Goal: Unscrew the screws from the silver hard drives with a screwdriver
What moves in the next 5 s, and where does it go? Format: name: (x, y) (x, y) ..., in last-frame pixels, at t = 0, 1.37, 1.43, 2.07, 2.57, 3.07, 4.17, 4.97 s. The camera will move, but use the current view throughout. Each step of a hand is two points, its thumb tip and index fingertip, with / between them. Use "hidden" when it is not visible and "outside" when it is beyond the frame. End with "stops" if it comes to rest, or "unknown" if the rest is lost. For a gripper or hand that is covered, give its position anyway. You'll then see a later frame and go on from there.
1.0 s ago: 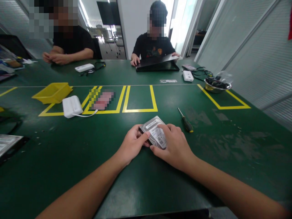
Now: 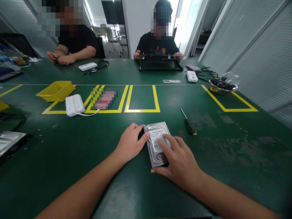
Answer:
silver hard drive: (159, 144) (162, 145) (162, 145) (163, 147) (162, 147) (162, 147) (164, 150) (164, 152)
left hand: (149, 132)/(147, 131) (161, 149)/(154, 124) (161, 149)/(154, 124) (163, 152)/(155, 125) (163, 154)/(156, 126) (163, 155)/(155, 126) (164, 156)/(157, 127) (165, 150)/(155, 127)
right hand: (154, 171)/(158, 141) (234, 118)/(237, 121) (233, 118)/(236, 122) (237, 121)/(239, 123) (243, 123)/(246, 123) (240, 123)/(241, 125) (240, 123)/(246, 121) (169, 135)/(171, 138)

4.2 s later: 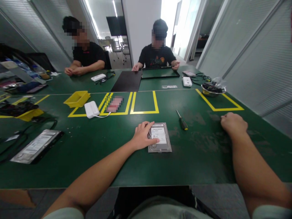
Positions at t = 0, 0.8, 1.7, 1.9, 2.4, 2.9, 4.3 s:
left hand: (159, 140)/(154, 122) (160, 137)/(154, 123) (153, 129)/(154, 125) (154, 128)/(154, 127) (148, 125)/(149, 125) (146, 123)/(146, 125) (148, 125)/(148, 126)
right hand: (219, 119)/(225, 117) (160, 125)/(162, 127) (152, 126)/(155, 127) (152, 126)/(155, 127) (152, 127)/(151, 127) (151, 136)/(154, 137) (151, 134)/(152, 124)

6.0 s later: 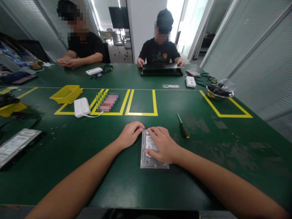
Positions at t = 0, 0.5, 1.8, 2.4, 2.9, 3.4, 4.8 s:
right hand: (146, 152)/(147, 131) (146, 152)/(147, 132) (146, 152)/(147, 132) (147, 146)/(148, 128) stops

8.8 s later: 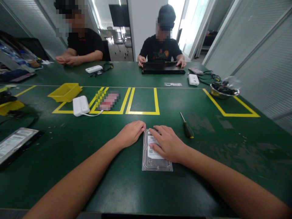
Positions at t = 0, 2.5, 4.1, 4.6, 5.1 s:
black and yellow screwdriver: (187, 128) (187, 128) (187, 128) (183, 124) (165, 106)

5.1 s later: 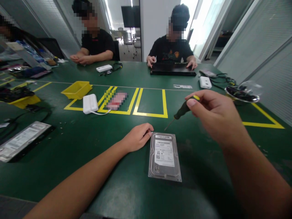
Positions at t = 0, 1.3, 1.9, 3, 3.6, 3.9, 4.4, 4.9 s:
black and yellow screwdriver: (182, 111) (156, 116) (154, 117) (153, 120) (154, 119) (154, 120) stops
left hand: (151, 133)/(152, 133) (150, 131)/(151, 133) (153, 138)/(151, 135) (155, 146)/(152, 136) (157, 146)/(152, 136) (157, 146)/(152, 135) (161, 151)/(152, 135) (161, 150)/(155, 134)
right hand: (186, 101)/(186, 102) (158, 112)/(155, 107) (158, 117)/(153, 110) (156, 116)/(150, 114) (161, 112)/(150, 111) (156, 116)/(153, 116) (164, 114)/(154, 113) (168, 114)/(155, 113)

